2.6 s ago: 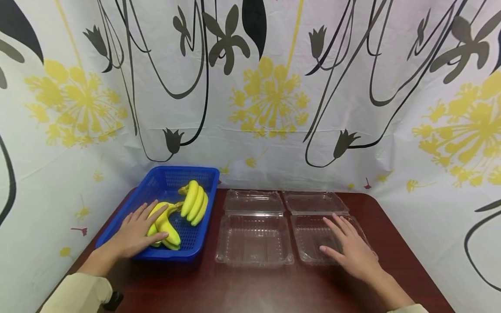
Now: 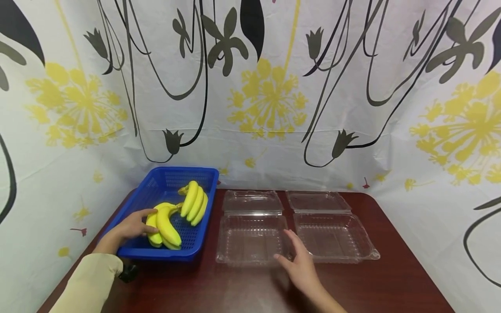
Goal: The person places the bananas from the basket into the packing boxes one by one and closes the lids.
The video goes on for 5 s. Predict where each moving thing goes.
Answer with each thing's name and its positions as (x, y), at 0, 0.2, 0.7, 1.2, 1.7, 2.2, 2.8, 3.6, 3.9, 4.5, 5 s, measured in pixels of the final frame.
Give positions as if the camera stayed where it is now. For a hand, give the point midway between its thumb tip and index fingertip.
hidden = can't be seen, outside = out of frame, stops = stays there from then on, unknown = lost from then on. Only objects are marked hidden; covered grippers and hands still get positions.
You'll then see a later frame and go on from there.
yellow banana bunch: (165, 225) (166, 225) (165, 225) (162, 222) (156, 210) (164, 197) (181, 191) (215, 200) (223, 203) (241, 213) (247, 217)
left hand: (162, 220) (162, 217) (161, 216) (157, 211) (150, 198) (157, 187) (174, 182) (211, 190) (218, 194) (237, 202) (243, 205)

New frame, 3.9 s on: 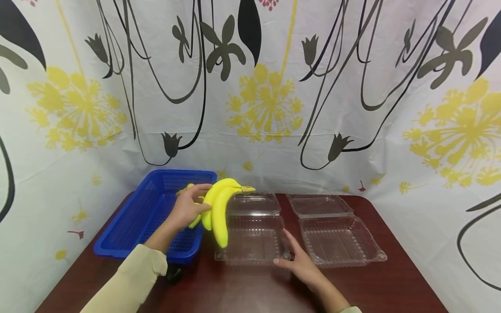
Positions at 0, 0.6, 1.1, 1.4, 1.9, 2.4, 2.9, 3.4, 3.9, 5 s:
yellow banana bunch: (220, 205) (239, 215) (244, 219) (248, 220) (253, 223) (253, 223) (255, 224) (257, 231) (257, 231) (252, 231)
left hand: (215, 196) (235, 204) (240, 207) (244, 207) (251, 210) (253, 210) (260, 218) (262, 226) (261, 227) (236, 225)
right hand: (284, 244) (285, 244) (285, 244) (284, 244) (284, 244) (283, 244) (283, 244) (283, 243) (283, 243) (286, 231)

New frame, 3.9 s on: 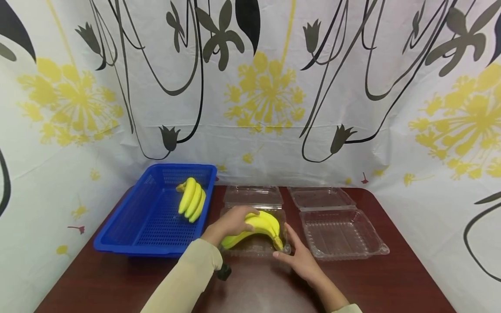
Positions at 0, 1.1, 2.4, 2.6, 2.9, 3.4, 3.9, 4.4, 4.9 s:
yellow banana bunch: (258, 226) (243, 226) stops
left hand: (262, 222) (237, 220) (227, 232) stops
right hand: (285, 237) (287, 225) (296, 196) (298, 197) (300, 198) (300, 197) (296, 200) (295, 203) (288, 208)

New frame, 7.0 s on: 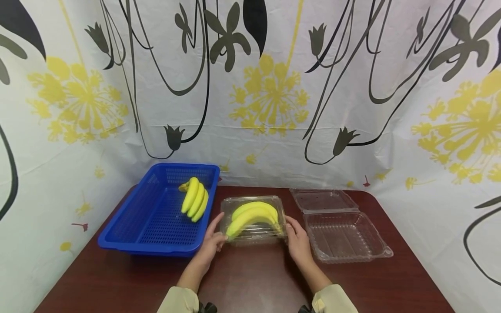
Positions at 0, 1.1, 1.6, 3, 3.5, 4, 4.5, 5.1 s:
clear plastic clamshell box: (254, 220) (254, 217) (255, 213) (255, 209) stops
left hand: (229, 225) (229, 222) (229, 218) (243, 217) (223, 205) (214, 198) (202, 189) (196, 190)
right hand: (290, 220) (289, 221) (289, 220) (297, 219) (313, 220) (324, 220) (338, 217) (354, 212)

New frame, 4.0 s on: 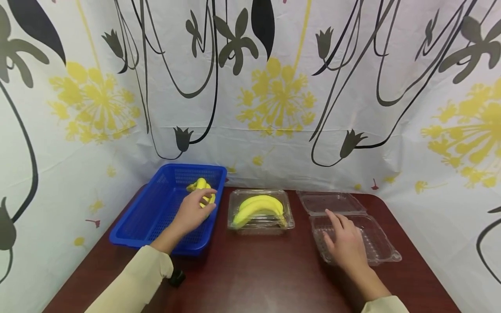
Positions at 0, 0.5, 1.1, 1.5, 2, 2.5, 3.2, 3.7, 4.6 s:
yellow banana bunch: (203, 191) (203, 191) (203, 191) (205, 199) (205, 199) (204, 199) (201, 188) (209, 170) (233, 175)
clear plastic clamshell box: (346, 228) (346, 228) (346, 228) (346, 228) (342, 230) (335, 231) (331, 230) stops
left hand: (220, 198) (209, 189) (204, 190) (202, 190) (205, 192) (203, 194) (199, 183) (207, 167) (228, 173)
right hand: (330, 222) (344, 219) (361, 215) (366, 217) (371, 223) (372, 227) (371, 229) (368, 230) (367, 231)

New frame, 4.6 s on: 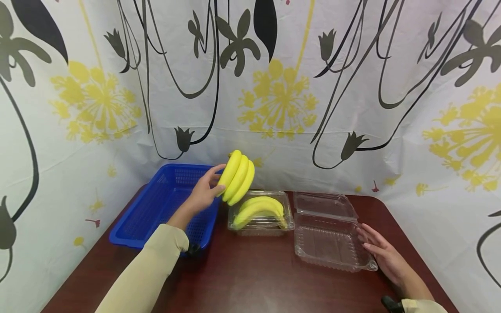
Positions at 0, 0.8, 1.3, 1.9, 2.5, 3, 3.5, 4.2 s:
yellow banana bunch: (236, 177) (274, 200) (291, 211) (314, 218) (326, 235) (330, 245) (329, 247) (326, 247)
left hand: (229, 175) (263, 196) (281, 209) (307, 217) (320, 228) (319, 236) (320, 232) (305, 238)

